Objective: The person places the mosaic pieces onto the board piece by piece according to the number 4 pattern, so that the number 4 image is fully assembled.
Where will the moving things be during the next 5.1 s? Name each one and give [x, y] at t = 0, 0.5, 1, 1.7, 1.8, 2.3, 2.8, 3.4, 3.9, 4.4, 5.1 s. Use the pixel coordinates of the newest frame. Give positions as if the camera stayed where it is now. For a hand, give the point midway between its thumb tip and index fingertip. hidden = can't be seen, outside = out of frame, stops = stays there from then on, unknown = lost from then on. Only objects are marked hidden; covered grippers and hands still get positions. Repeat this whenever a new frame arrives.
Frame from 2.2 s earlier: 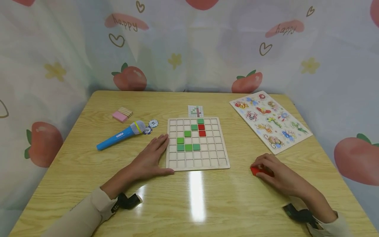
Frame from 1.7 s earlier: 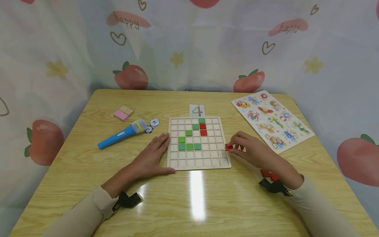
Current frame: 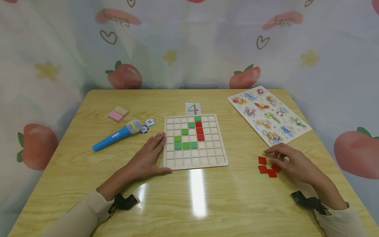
red square mosaic tile: [262, 161] [262, 160] [253, 152] [201, 145] stops
red square mosaic tile: [276, 168] [276, 168] [276, 168] [276, 168] [276, 168] [276, 168] [276, 168] [273, 164] [228, 154] [203, 153] [202, 153]
right hand: [269, 158] [264, 163] [254, 156] [204, 149] [203, 149] [230, 147] [283, 166] [276, 166] [232, 157] [206, 156] [214, 155]

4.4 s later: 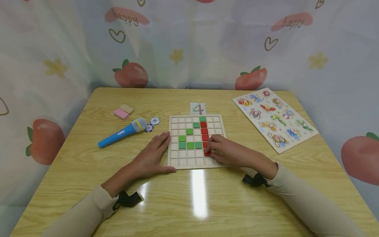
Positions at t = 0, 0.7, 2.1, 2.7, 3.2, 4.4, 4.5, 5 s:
red square mosaic tile: hidden hidden [252, 163] [210, 160] stops
red square mosaic tile: [266, 173] [266, 173] [266, 173] [266, 173] [266, 173] [266, 173] [263, 172] [239, 148]
right hand: [210, 156] [218, 155] [254, 167] [213, 167] [210, 166] [265, 173] [265, 174] [241, 152]

